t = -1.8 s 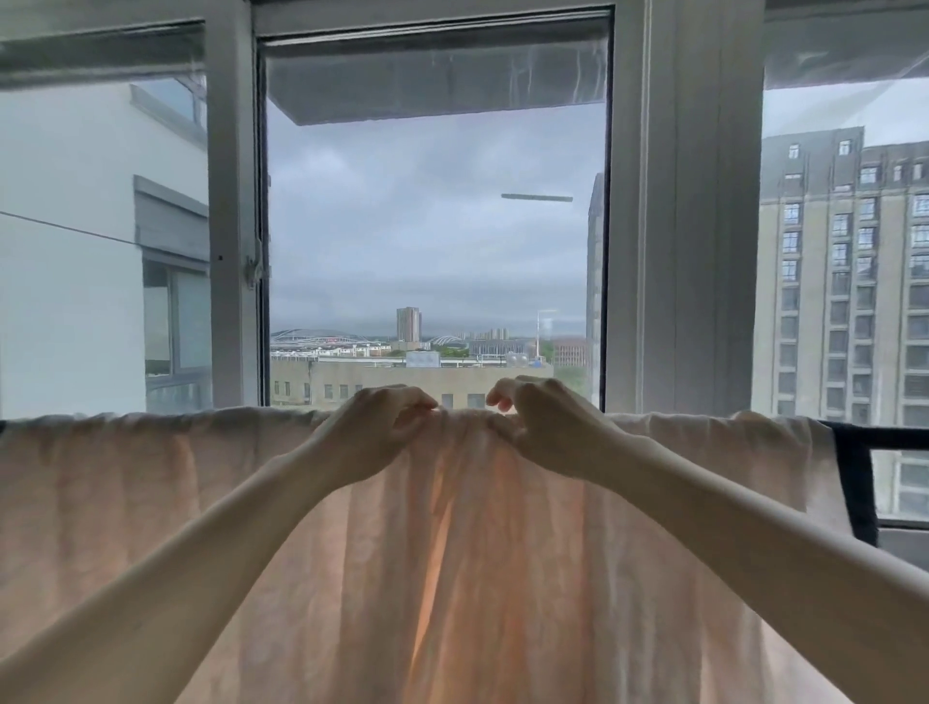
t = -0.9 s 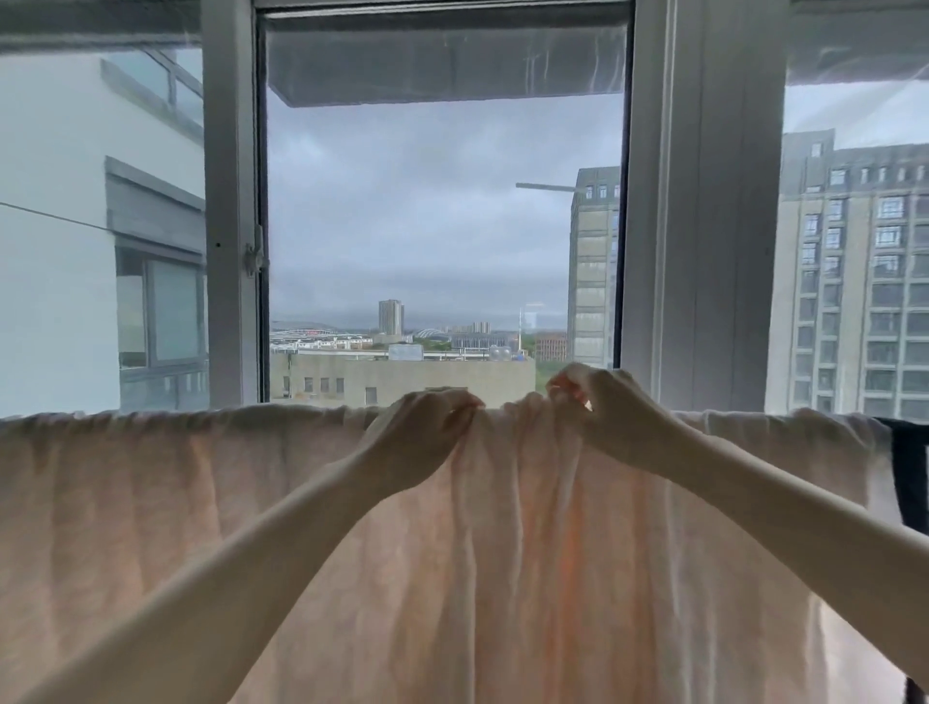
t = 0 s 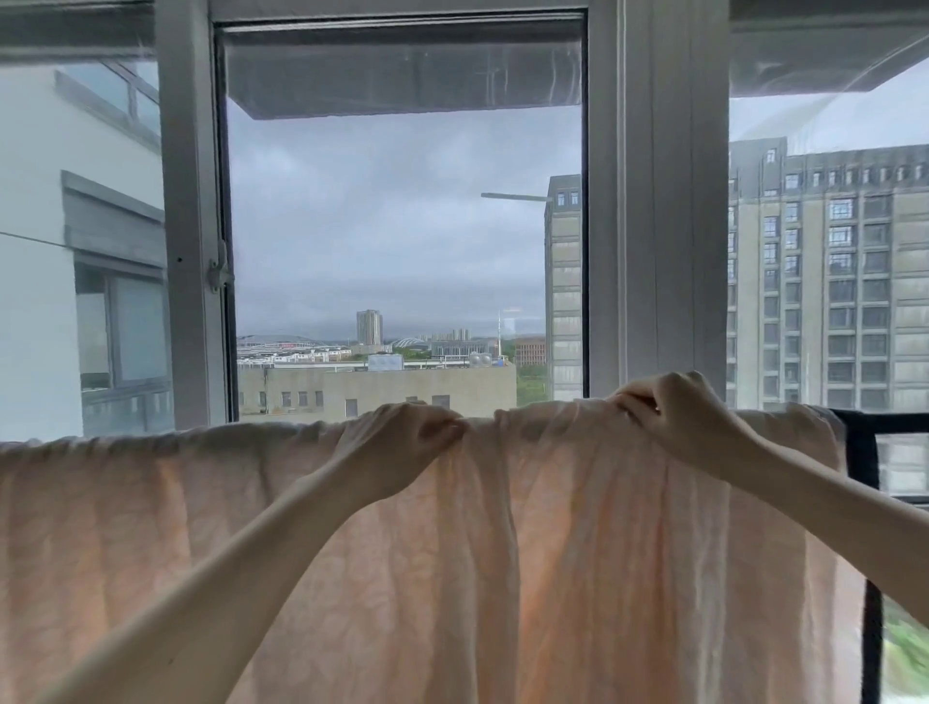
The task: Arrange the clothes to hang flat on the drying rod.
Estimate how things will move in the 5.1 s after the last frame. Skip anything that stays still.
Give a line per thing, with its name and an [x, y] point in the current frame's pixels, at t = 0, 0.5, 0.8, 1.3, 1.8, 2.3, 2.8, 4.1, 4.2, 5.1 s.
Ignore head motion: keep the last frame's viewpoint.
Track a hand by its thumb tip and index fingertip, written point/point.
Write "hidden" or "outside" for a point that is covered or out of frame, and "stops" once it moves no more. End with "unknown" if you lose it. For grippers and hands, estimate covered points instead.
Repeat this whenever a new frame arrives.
peach sheet with navy trim: [443, 559] [468, 562] [499, 561] [537, 578] [549, 576] [569, 561] [578, 543] [672, 551] [672, 549] [743, 539]
left hand: [462, 422]/[466, 420] [503, 412]/[507, 419] [559, 376]/[562, 389] [574, 410]/[568, 430] [559, 403]/[571, 399] [640, 388]/[638, 394] [619, 393]/[597, 432] [699, 391]/[701, 396] [725, 398]/[720, 401] [776, 388]/[783, 398]
right hand: [620, 400]/[612, 407] [600, 420]/[610, 432] [639, 412]/[642, 428] [668, 414]/[654, 407] [744, 398]/[732, 403] [743, 402]/[742, 422] [783, 402]/[783, 427] [862, 390]/[845, 390] [861, 394]/[840, 396] outside

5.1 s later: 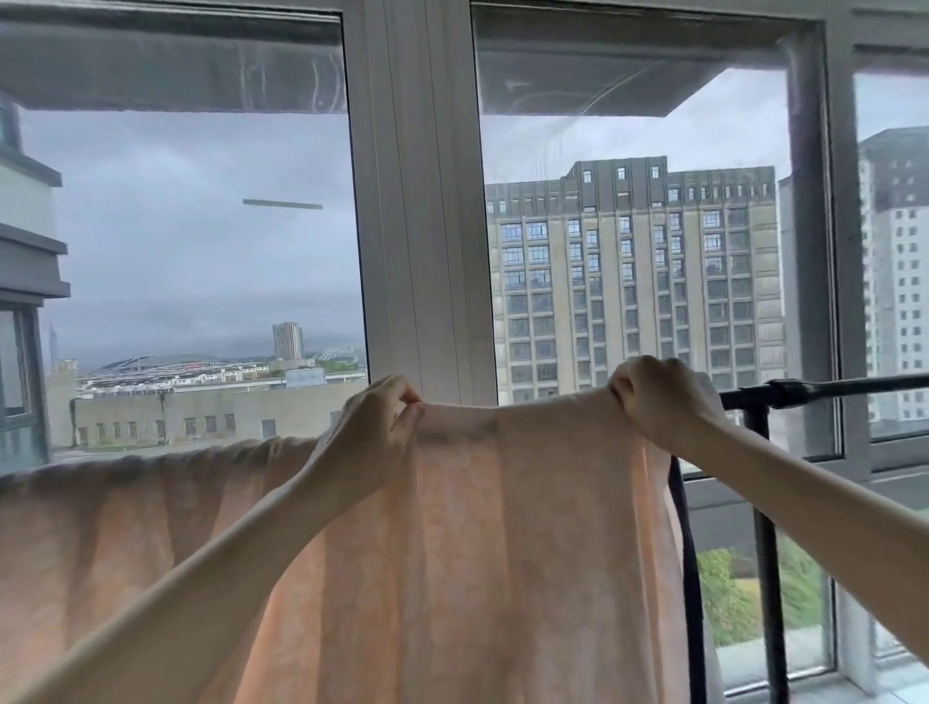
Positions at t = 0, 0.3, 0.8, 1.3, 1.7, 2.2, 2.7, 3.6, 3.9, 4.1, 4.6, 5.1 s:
peach sheet with navy trim: [370, 566] [374, 563] [380, 572] [422, 568] [445, 566] [493, 564] [500, 568] [489, 571] [486, 580] [479, 585] [474, 576] [502, 564]
left hand: [420, 402]/[422, 411] [474, 427]/[469, 414] [448, 404]/[451, 412] [479, 432]/[468, 429] [503, 416]/[495, 414] [492, 359]/[499, 370] [547, 408]/[544, 413] [529, 395]/[536, 399] [565, 404]/[569, 394] [448, 415]/[454, 409] [394, 418]/[398, 430] [504, 390]/[504, 402]
right hand: [633, 378]/[627, 406] [578, 401]/[570, 408] [596, 426]/[592, 408] [725, 369]/[717, 368] [684, 399]/[671, 382] [721, 332]/[705, 343] [747, 395]/[729, 386] [640, 389]/[626, 390] [665, 383]/[650, 388] [586, 402]/[573, 390] [556, 390]/[554, 401] [629, 377]/[617, 380]

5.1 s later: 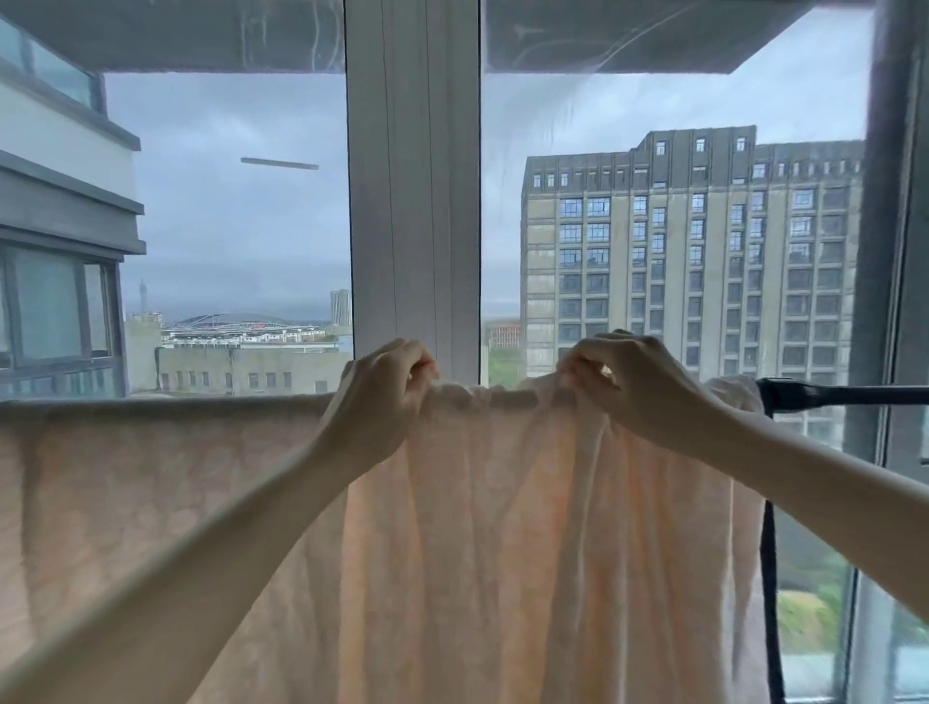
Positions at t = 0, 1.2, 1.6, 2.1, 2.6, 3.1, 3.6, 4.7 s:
peach sheet with navy trim: [399, 544] [560, 571] [598, 582] [643, 542] [662, 546] [787, 551] outside outside
left hand: [431, 365]/[431, 377] [638, 379]/[628, 383] [659, 365]/[665, 376] [777, 354]/[777, 362] [811, 381]/[794, 380] [892, 357]/[880, 367] outside outside
right hand: [572, 361]/[563, 363] [796, 362]/[770, 359] [822, 359]/[801, 369] [895, 362]/[875, 370] [875, 395]/[868, 394] [919, 334]/[901, 342] outside outside/[912, 436]

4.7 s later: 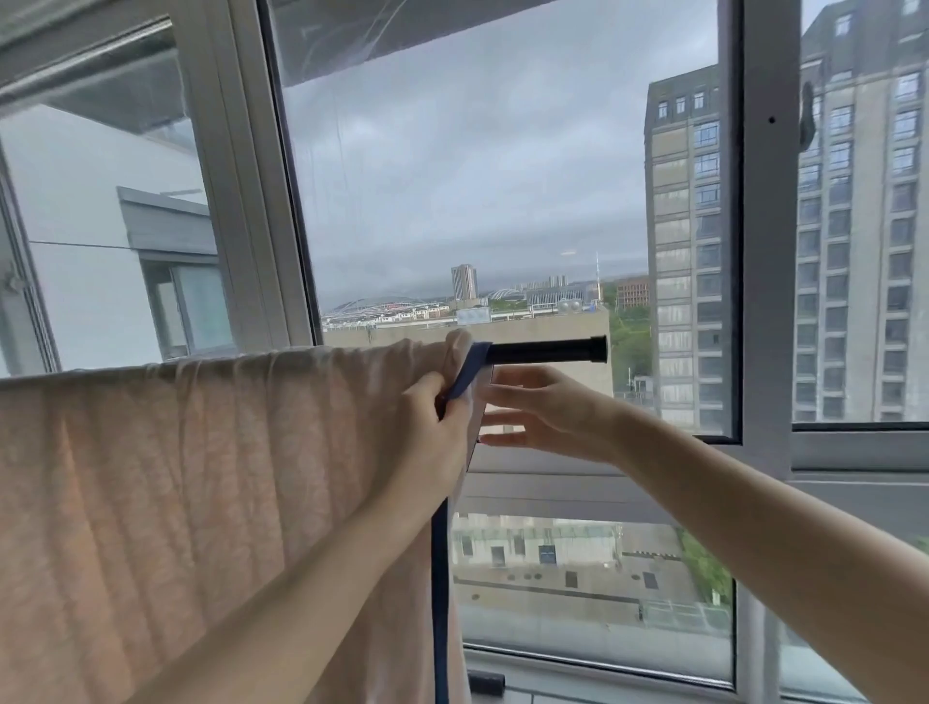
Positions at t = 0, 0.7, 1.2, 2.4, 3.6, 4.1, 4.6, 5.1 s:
peach sheet with navy trim: [239, 515] [294, 491] [325, 532] [338, 579] [312, 599] [340, 606] [364, 622] [306, 632]
left hand: [465, 388]/[467, 416] [516, 348]/[520, 368] [529, 437]/[519, 463] outside outside [410, 692]/outside outside outside
right hand: [477, 391]/[459, 394] [569, 354]/[557, 355] [563, 428]/[556, 436] [646, 630]/[650, 666] outside [643, 698]/outside outside [587, 689]/[595, 666]

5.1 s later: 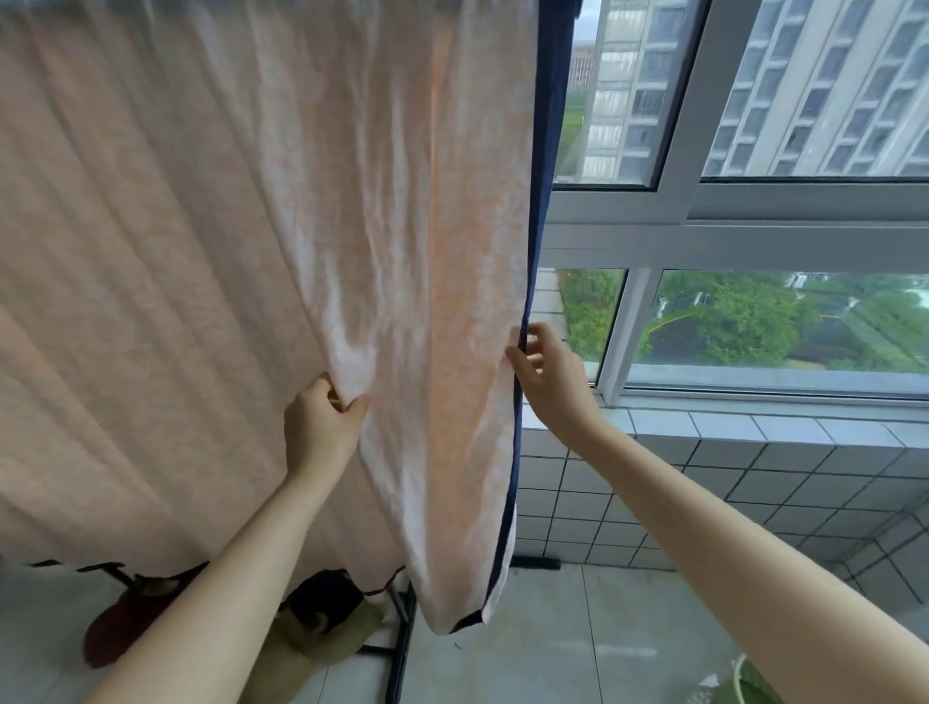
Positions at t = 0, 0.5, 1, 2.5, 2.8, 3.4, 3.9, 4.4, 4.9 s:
peach sheet with navy trim: [269, 298] [272, 293] [295, 302] [247, 310] [161, 268] [161, 268] [186, 196] [170, 188] [177, 181]
left hand: [365, 393]/[345, 410] [371, 396]/[358, 418] [405, 410]/[390, 431] [381, 351]/[372, 359] [320, 277]/[312, 281] outside outside outside outside
right hand: [509, 344]/[516, 334] [516, 349]/[531, 378] [539, 347]/[545, 359] [502, 333]/[523, 310] [460, 273]/[489, 245] outside outside outside outside

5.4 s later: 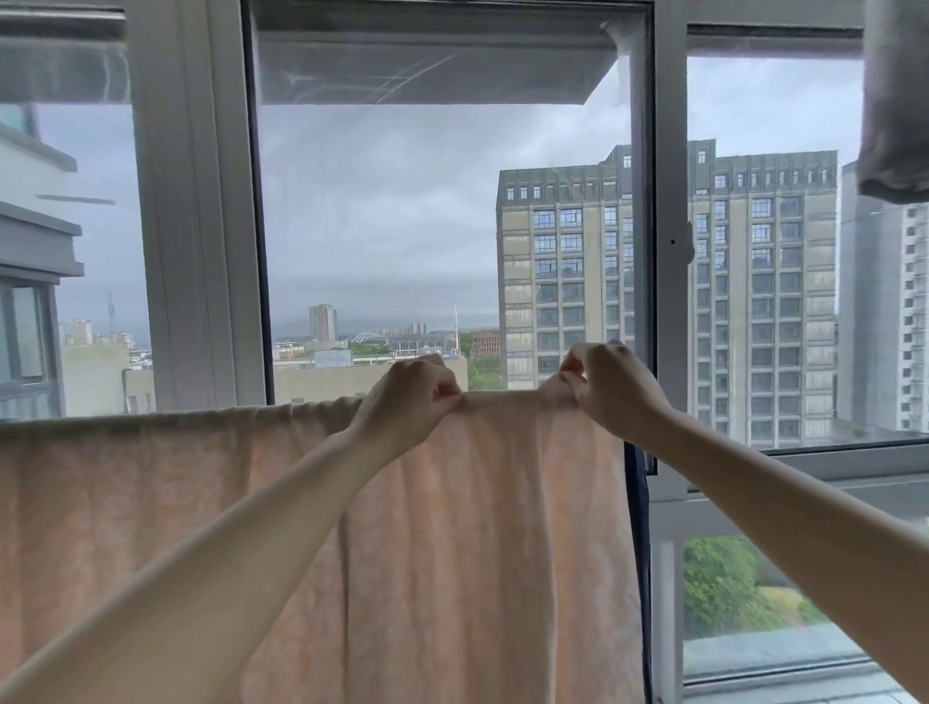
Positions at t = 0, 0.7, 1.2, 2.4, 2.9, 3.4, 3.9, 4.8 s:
peach sheet with navy trim: [348, 552] [371, 536] [321, 544] [170, 574] [191, 566] [156, 549] [137, 535] outside
left hand: [459, 396]/[457, 401] [445, 386]/[446, 393] [368, 398]/[370, 404] [129, 405]/[136, 410] [111, 430]/[126, 424] [74, 387]/[74, 395] [76, 425]/[94, 420] outside
right hand: [564, 373]/[565, 373] [557, 378]/[553, 379] [462, 396]/[455, 391] [263, 379]/[271, 388] [232, 411]/[251, 414] [230, 366]/[231, 379] [121, 414]/[145, 417] [25, 428]/[45, 426]

